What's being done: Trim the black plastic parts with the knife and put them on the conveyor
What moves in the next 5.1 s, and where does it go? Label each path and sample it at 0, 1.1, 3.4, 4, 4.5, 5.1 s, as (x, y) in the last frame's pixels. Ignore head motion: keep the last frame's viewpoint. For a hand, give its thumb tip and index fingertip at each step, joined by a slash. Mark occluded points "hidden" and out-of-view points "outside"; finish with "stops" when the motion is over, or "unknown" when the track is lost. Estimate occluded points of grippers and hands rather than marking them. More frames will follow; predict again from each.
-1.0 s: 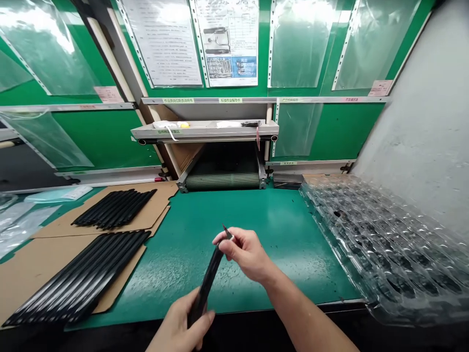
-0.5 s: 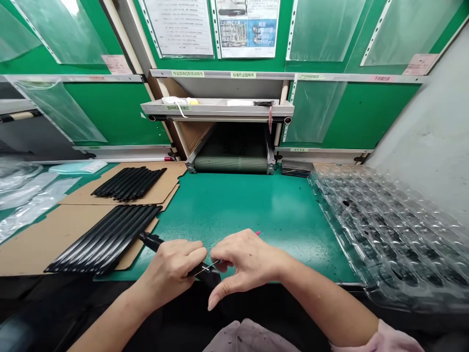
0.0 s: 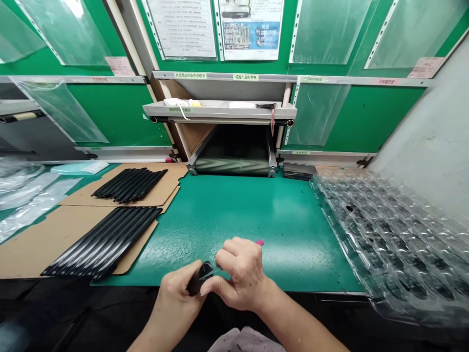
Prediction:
long black plastic part: (198, 279) (187, 256) hidden hidden (133, 276) (150, 261)
pink-handled craft knife: (234, 258) (211, 293) (242, 217) (249, 206) (221, 260) (207, 268)
left hand: (206, 276)/(197, 292) (184, 230)/(194, 227) unknown
right hand: (202, 294)/(226, 275) (170, 338)/(199, 308) (222, 217)/(221, 208) (241, 193)/(233, 202) (215, 226)/(211, 253) (182, 283)/(193, 280)

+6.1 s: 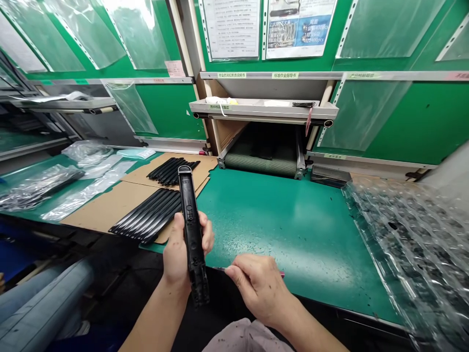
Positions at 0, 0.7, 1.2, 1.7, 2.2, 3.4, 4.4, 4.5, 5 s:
long black plastic part: (192, 235) (213, 229) (214, 230) (226, 240) (238, 246) (179, 234) (175, 233) (180, 234) (188, 239)
pink-handled craft knife: (251, 272) (252, 272) (239, 285) (272, 219) (286, 219) (235, 274) (234, 280) (235, 278) (239, 275)
left hand: (183, 212)/(205, 226) (210, 214)/(224, 233) (212, 214)/(226, 233) (224, 235)/(235, 256) (237, 245)/(244, 269) (176, 216)/(186, 216) (172, 219)/(187, 220) (177, 218)/(191, 221) (186, 218)/(196, 223)
right hand: (230, 265)/(241, 286) (223, 281)/(237, 291) (230, 270)/(227, 306) (257, 213)/(256, 207) (268, 207)/(264, 210) (207, 278)/(212, 280) (190, 307)/(221, 298) (188, 310)/(223, 295) (188, 316)/(225, 298)

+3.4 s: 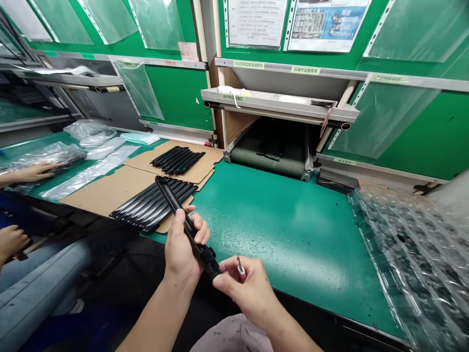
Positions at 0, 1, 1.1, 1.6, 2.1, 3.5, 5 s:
long black plastic part: (187, 227) (183, 226) (188, 227) (195, 232) (175, 223) (202, 229) (230, 247)
pink-handled craft knife: (242, 273) (241, 279) (241, 277) (246, 274) (234, 284) (278, 252) (284, 231)
left hand: (185, 207)/(195, 209) (180, 210)/(196, 213) (185, 210)/(200, 214) (194, 210)/(203, 217) (192, 213)/(186, 226) (145, 214)/(147, 213) (207, 258)/(224, 249)
right hand: (213, 275)/(217, 277) (196, 304)/(226, 297) (193, 308)/(227, 293) (193, 313)/(229, 296) (210, 282)/(213, 292) (259, 234)/(256, 232) (270, 212)/(269, 208)

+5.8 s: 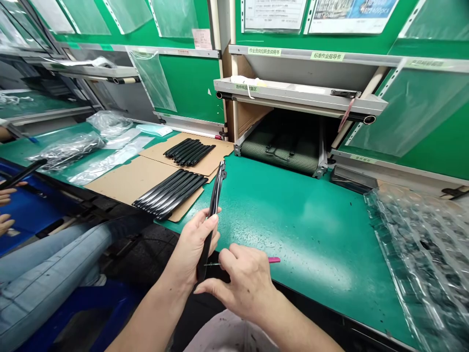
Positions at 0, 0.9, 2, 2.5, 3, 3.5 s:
long black plastic part: (212, 220) (213, 220) (206, 219) (206, 217) (238, 212) (215, 204)
pink-handled craft knife: (243, 262) (251, 264) (249, 257) (264, 236) (282, 210) (246, 223)
left hand: (220, 214)/(221, 212) (226, 215)/(223, 211) (216, 210)/(216, 208) (217, 209)/(216, 207) (221, 225)/(227, 209) (216, 190)/(225, 197)
right hand: (196, 287)/(226, 275) (201, 287)/(230, 278) (202, 276)/(228, 269) (237, 237)/(245, 242) (272, 197)/(268, 198) (222, 228)/(218, 224)

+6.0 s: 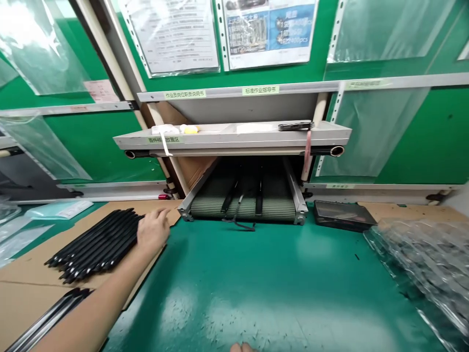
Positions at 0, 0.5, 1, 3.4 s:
long black plastic part: (231, 194) (232, 191) (173, 290) outside
long black plastic part: (259, 194) (259, 194) (259, 194) outside
left hand: (169, 218)/(172, 212) (236, 196)/(231, 193) (180, 322)/(186, 312) outside

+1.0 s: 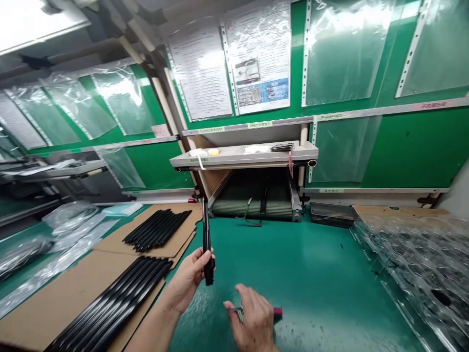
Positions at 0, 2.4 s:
pink-handled craft knife: (255, 311) (276, 342)
long black plastic part: (207, 244) (193, 314)
long black plastic part: (264, 198) (255, 319)
left hand: (213, 252)/(214, 254) outside/(254, 320)
right hand: (229, 305)/(234, 292) (259, 301)/(273, 321)

